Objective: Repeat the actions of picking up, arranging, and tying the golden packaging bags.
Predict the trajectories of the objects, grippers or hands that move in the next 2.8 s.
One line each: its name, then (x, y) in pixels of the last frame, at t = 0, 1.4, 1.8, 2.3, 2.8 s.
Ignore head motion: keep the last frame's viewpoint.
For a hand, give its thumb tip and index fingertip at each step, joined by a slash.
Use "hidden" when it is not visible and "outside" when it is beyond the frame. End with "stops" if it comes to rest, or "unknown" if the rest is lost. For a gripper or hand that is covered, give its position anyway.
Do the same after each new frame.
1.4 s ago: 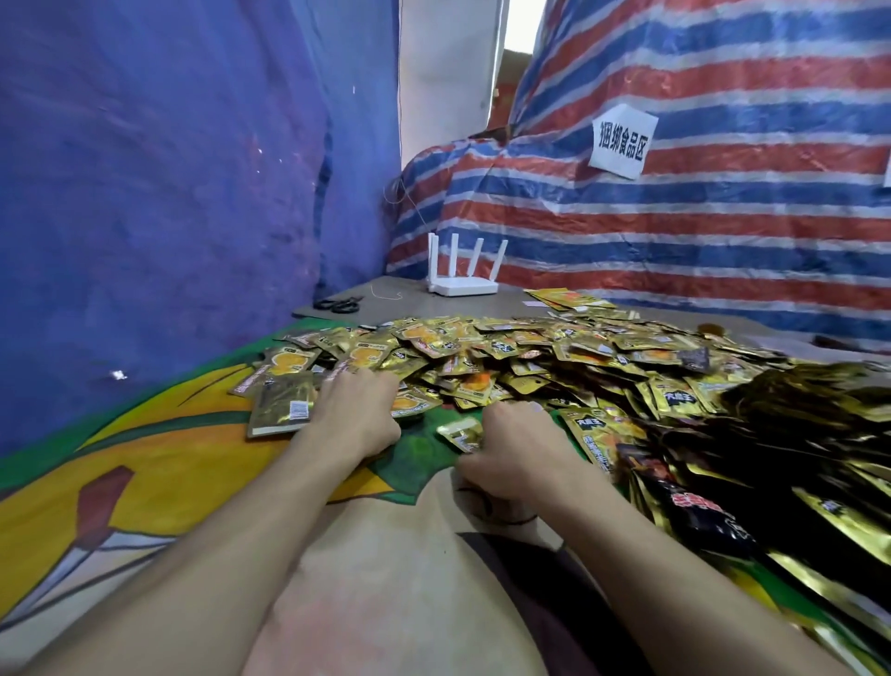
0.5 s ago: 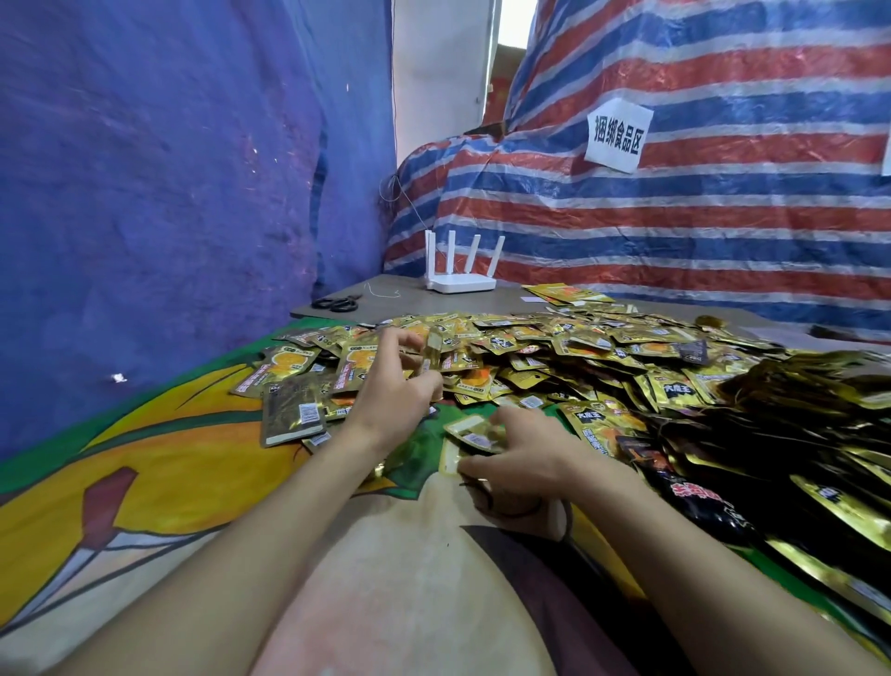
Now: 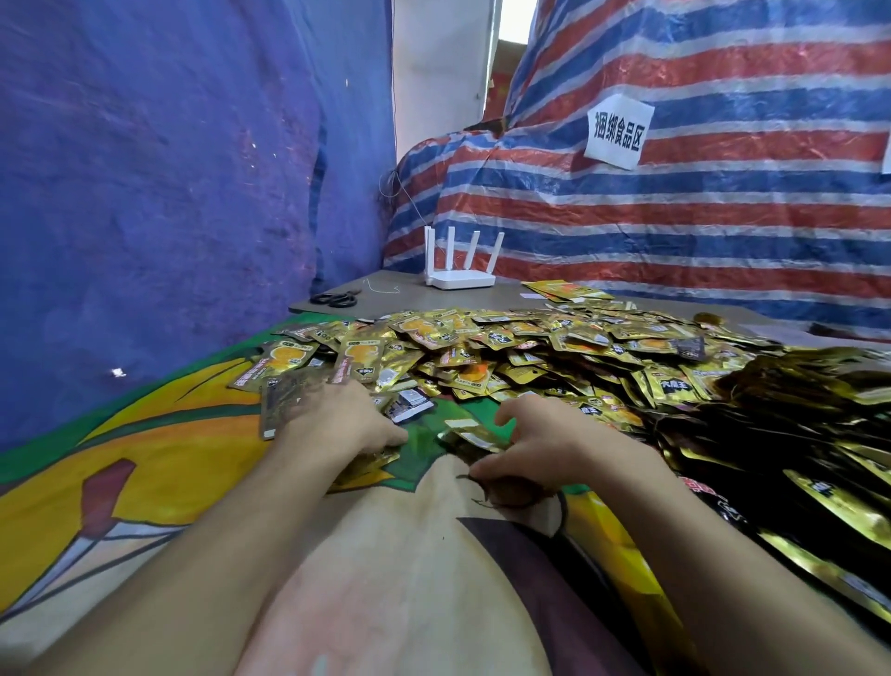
stack of golden packets: (480, 453) (493, 460) (494, 420) (478, 377) (499, 402)
left hand: (401, 431)/(346, 387) (506, 497)/(455, 433) (511, 472)/(477, 409) (481, 326)/(472, 277) (542, 360)/(489, 292)
right hand: (464, 467)/(496, 424) (522, 411)/(525, 389) (524, 399)/(519, 387) (476, 406)/(486, 392) (527, 364)/(489, 401)

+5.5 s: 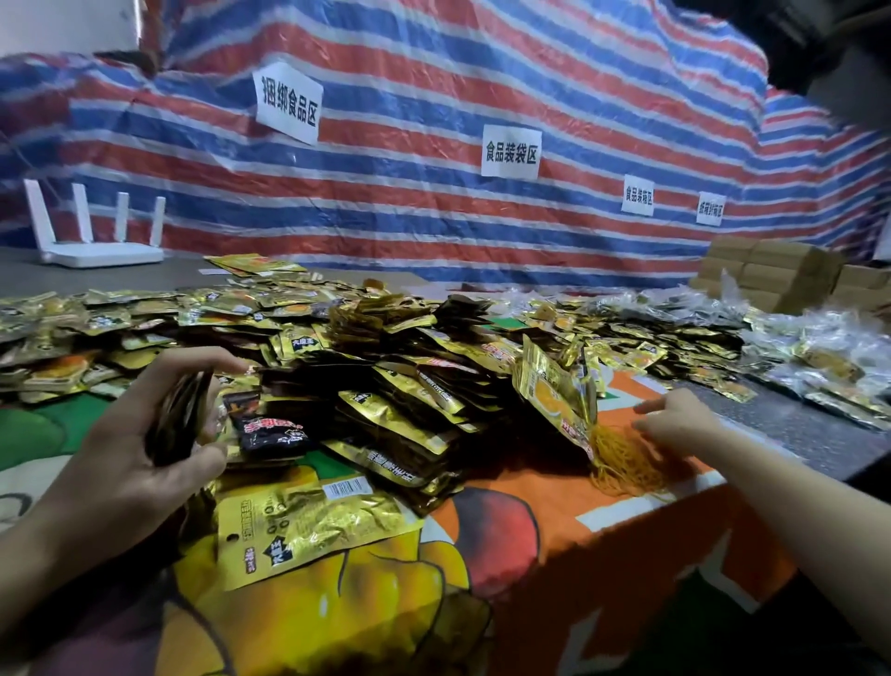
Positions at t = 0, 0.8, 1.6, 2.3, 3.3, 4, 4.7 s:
stack of golden packets: (181, 439) (154, 439) (62, 426) (38, 427) (73, 379) (95, 390) (285, 333)
yellow rubber band: hidden (397, 270) (126, 356) (157, 305) (71, 378) hidden hidden
left hand: (221, 441)/(225, 366) (200, 437)/(220, 355) (83, 396)/(151, 332) (75, 395)/(119, 375) (54, 325)/(25, 314) (113, 328)/(92, 302) (29, 320)/(65, 330)
right hand: (638, 426)/(635, 416) (398, 269)/(410, 269) (140, 350)/(140, 357) (136, 330)/(128, 286) (36, 410)/(71, 369) (29, 441)/(117, 386) (244, 334)/(266, 320)

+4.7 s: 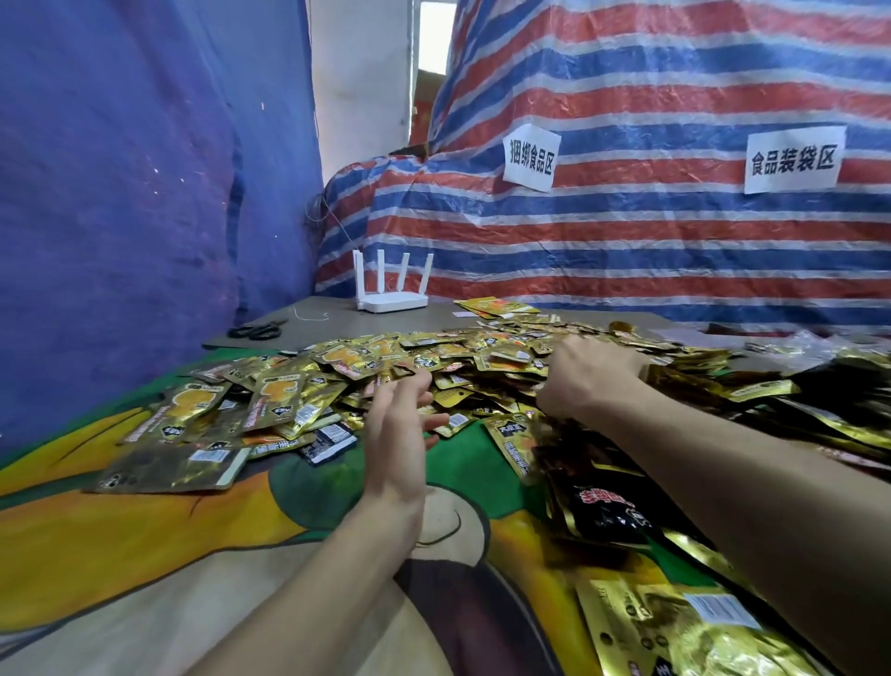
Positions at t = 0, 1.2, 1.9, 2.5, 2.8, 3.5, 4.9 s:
stack of golden packets: hidden hidden hidden hidden (420, 349) (435, 402) (445, 453)
black snack packet: (329, 443) (329, 443) (311, 456) (328, 509) (332, 496) stops
left hand: (420, 372)/(435, 379) (346, 389)/(302, 350) (331, 409)/(346, 376) (342, 461)/(351, 418) (340, 420)/(347, 416) (425, 430)/(409, 398) (466, 444)/(436, 366)
right hand: (553, 388)/(569, 374) (429, 418)/(439, 361) (418, 416)/(420, 365) (428, 376)/(424, 362) (429, 336)/(430, 334) (488, 366)/(467, 398) (466, 369)/(417, 390)

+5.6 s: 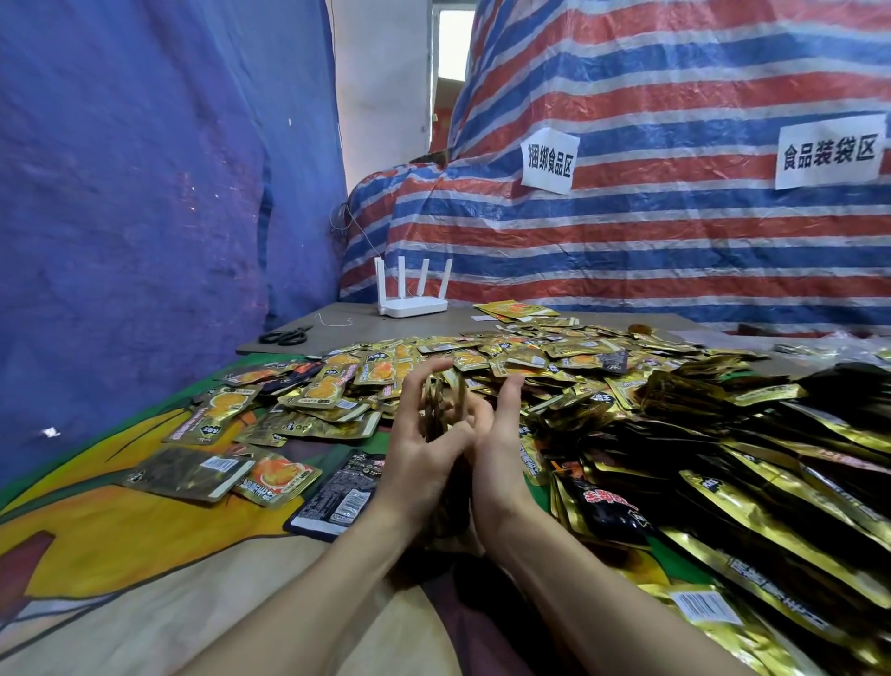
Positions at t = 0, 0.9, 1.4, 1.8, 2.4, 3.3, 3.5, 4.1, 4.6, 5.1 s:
stack of golden packets: (445, 453) (505, 429) (858, 470) outside outside (871, 526) (866, 527) (840, 517) (819, 504) (608, 470)
yellow rubber band: hidden hidden hidden hidden hidden hidden hidden outside outside (735, 347)
left hand: (470, 432)/(458, 369) (526, 437)/(537, 362) outside outside outside outside outside (881, 573)/outside (870, 560)/outside (662, 462)/(668, 359)
right hand: (504, 369)/(432, 399) (526, 423)/(510, 420) outside outside outside outside outside outside outside (727, 344)/(731, 348)

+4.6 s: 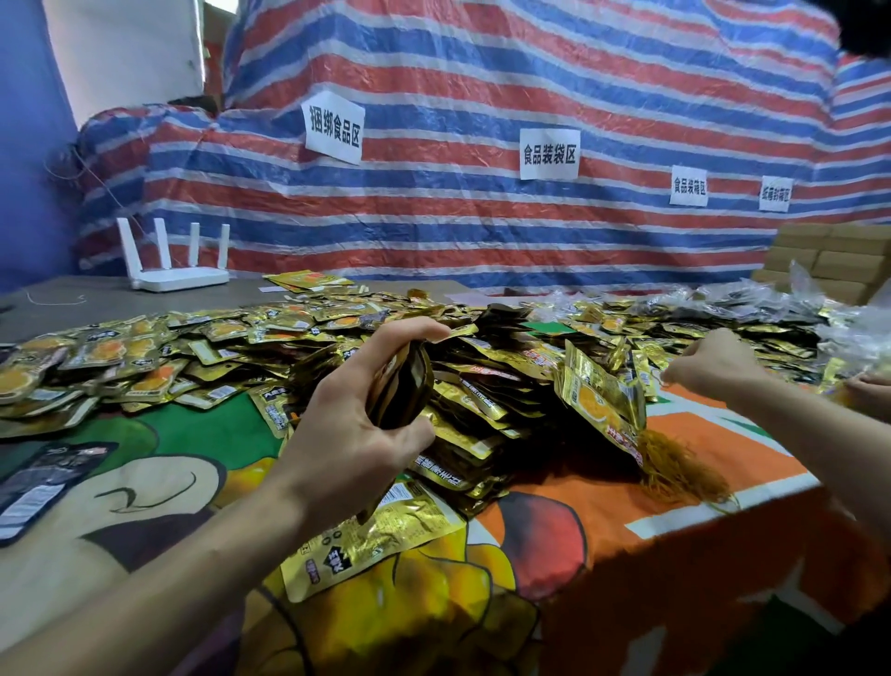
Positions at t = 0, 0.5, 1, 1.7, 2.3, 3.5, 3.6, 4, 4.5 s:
stack of golden packets: (398, 393) (270, 399) (151, 425) (151, 434) (141, 441) (132, 435) (152, 437) (111, 396) (153, 406)
yellow rubber band: (664, 383) (389, 293) (194, 380) (216, 376) (204, 379) (235, 329) (210, 339) (157, 388) (157, 396)
left hand: (430, 423)/(454, 335) (313, 385)/(319, 302) (188, 391)/(213, 378) (177, 397)/(210, 343) (176, 402)/(216, 346) (175, 395)/(219, 386) (198, 383)/(223, 378) (116, 324)/(72, 315) (99, 338)/(149, 359)
right hand: (669, 379)/(683, 384) (383, 291)/(386, 293) (204, 363)/(214, 368) (221, 369)/(229, 373) (212, 373)/(223, 380) (221, 345)/(202, 315) (189, 368)/(185, 336) (126, 424)/(151, 374) (124, 429)/(145, 380)

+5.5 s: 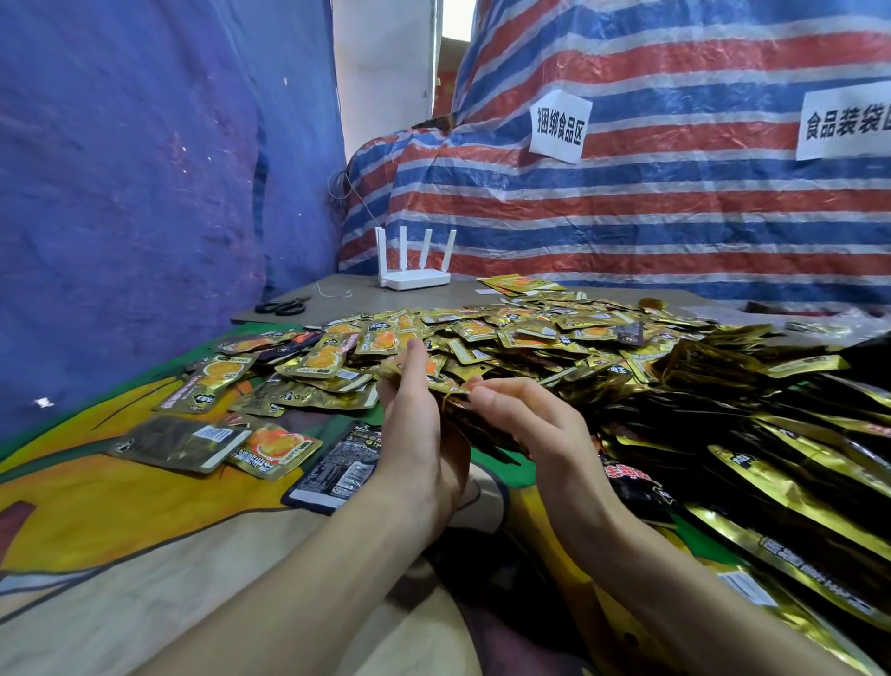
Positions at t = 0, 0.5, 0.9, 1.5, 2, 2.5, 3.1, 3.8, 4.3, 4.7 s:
stack of golden packets: (457, 407) (461, 412) (506, 375) (617, 343) hidden hidden hidden hidden hidden hidden
stack of golden packets: hidden hidden hidden hidden hidden (373, 348) (367, 353) (349, 339) (407, 382) (461, 371)
left hand: (421, 331)/(448, 360) (439, 328)/(441, 333) (530, 366)/(482, 350) (531, 408)/(516, 384) (503, 389)/(488, 370) (358, 413)/(346, 348) (357, 409)/(353, 372) (308, 330)/(302, 322) (378, 376)/(362, 373) (456, 361)/(438, 350)
right hand: (469, 412)/(465, 393) (444, 467)/(462, 392) (509, 424)/(529, 378) (571, 361)/(592, 329) (536, 350)/(562, 324) (414, 384)/(412, 340) (384, 373)/(395, 354) (422, 329)/(419, 335) (468, 315)/(468, 314) (499, 334)/(495, 339)

